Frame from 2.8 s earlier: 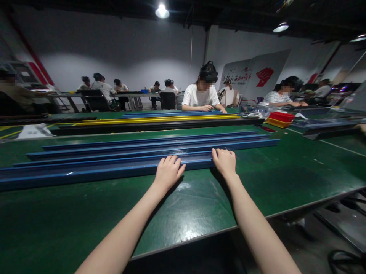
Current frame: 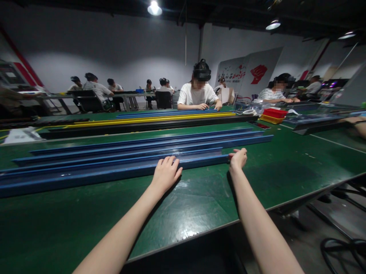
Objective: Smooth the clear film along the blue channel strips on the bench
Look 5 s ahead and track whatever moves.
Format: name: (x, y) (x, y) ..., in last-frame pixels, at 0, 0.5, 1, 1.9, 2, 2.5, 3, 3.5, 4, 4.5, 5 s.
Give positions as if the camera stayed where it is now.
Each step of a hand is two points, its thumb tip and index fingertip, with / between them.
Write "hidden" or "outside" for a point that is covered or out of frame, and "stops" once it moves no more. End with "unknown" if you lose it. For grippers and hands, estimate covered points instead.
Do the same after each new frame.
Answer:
long blue channel strip: (116, 175) (116, 178) (117, 178) (124, 177) (125, 176) (131, 177) (130, 176) (127, 177) stops
long clear plastic film strip: (121, 169) (122, 172) (123, 172) (128, 171) (129, 170) (134, 170) (131, 168) (130, 170) stops
left hand: (181, 167)/(179, 163) (185, 170)/(184, 163) (185, 170)/(185, 164) (191, 169)/(190, 164) (196, 168)/(194, 163) (216, 166)/(213, 160) (211, 167)/(211, 161) (207, 167)/(204, 162) (207, 166)/(205, 164) stops
right hand: (244, 151)/(233, 150) (249, 153)/(235, 151) (248, 150)/(232, 150) (244, 149)/(235, 149) (245, 148)/(237, 148) (230, 150)/(232, 153) (224, 154)/(226, 159) (226, 153)/(228, 157) stops

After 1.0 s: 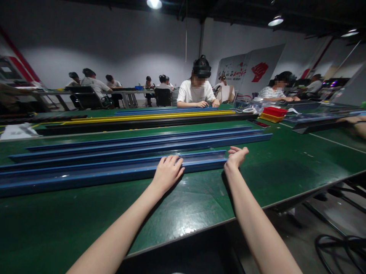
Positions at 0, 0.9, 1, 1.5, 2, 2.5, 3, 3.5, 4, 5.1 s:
long blue channel strip: (114, 176) (121, 174) (123, 174) (128, 174) (127, 174) (125, 175) stops
long clear plastic film strip: (121, 170) (126, 168) (127, 168) (132, 167) (129, 166) stops
left hand: (183, 168)/(183, 162) (190, 167)/(189, 162) (194, 166)/(193, 161) (214, 164)/(212, 159) (210, 165)/(210, 159) (205, 165)/(202, 160) (205, 164)/(203, 162) (205, 164)/(204, 163) stops
right hand: (247, 149)/(231, 148) (243, 147)/(234, 147) (244, 147)/(236, 147) (229, 148)/(230, 152) (223, 152)/(225, 157) (225, 151)/(227, 156) (224, 150)/(226, 155) (225, 150)/(227, 154) (225, 152)/(227, 154) (226, 154)/(227, 155)

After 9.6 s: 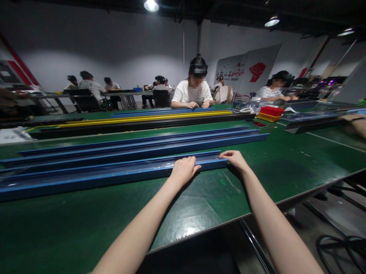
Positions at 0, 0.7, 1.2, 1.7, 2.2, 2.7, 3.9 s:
right hand: (220, 157)/(220, 157) (220, 157)/(220, 157) (224, 152)/(223, 155) stops

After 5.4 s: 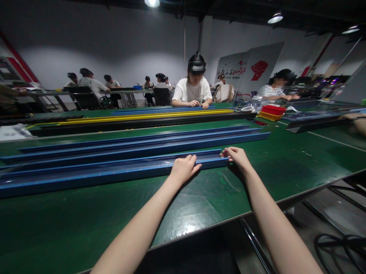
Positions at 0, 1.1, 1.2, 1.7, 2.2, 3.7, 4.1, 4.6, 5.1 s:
long blue channel strip: (115, 176) (115, 176) (115, 176) (114, 177) (112, 176) (103, 173) (101, 174) (101, 174) (106, 174)
long clear plastic film strip: (118, 169) (118, 169) (118, 169) (118, 170) (116, 169) (106, 166) (104, 168) (104, 167) (109, 167)
left hand: (200, 165)/(193, 163) (201, 165)/(193, 163) (201, 165)/(193, 163) (199, 166)/(192, 163) (188, 168)/(181, 167) (179, 165)/(172, 161) (178, 167)/(172, 163) stops
right hand: (225, 150)/(223, 153) (227, 149)/(224, 152) (226, 149)/(223, 152) (224, 148)/(223, 155) (221, 150)/(224, 159) (191, 149)/(193, 154) (192, 150)/(195, 157) (188, 150)/(191, 158) (198, 149)/(199, 156)

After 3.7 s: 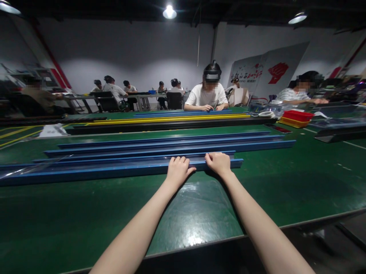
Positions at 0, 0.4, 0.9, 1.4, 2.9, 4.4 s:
right hand: (207, 154)/(208, 159) (209, 155)/(210, 162) (205, 155)/(207, 163) (214, 154)/(215, 162) (213, 154)/(215, 162) (204, 155)/(206, 161)

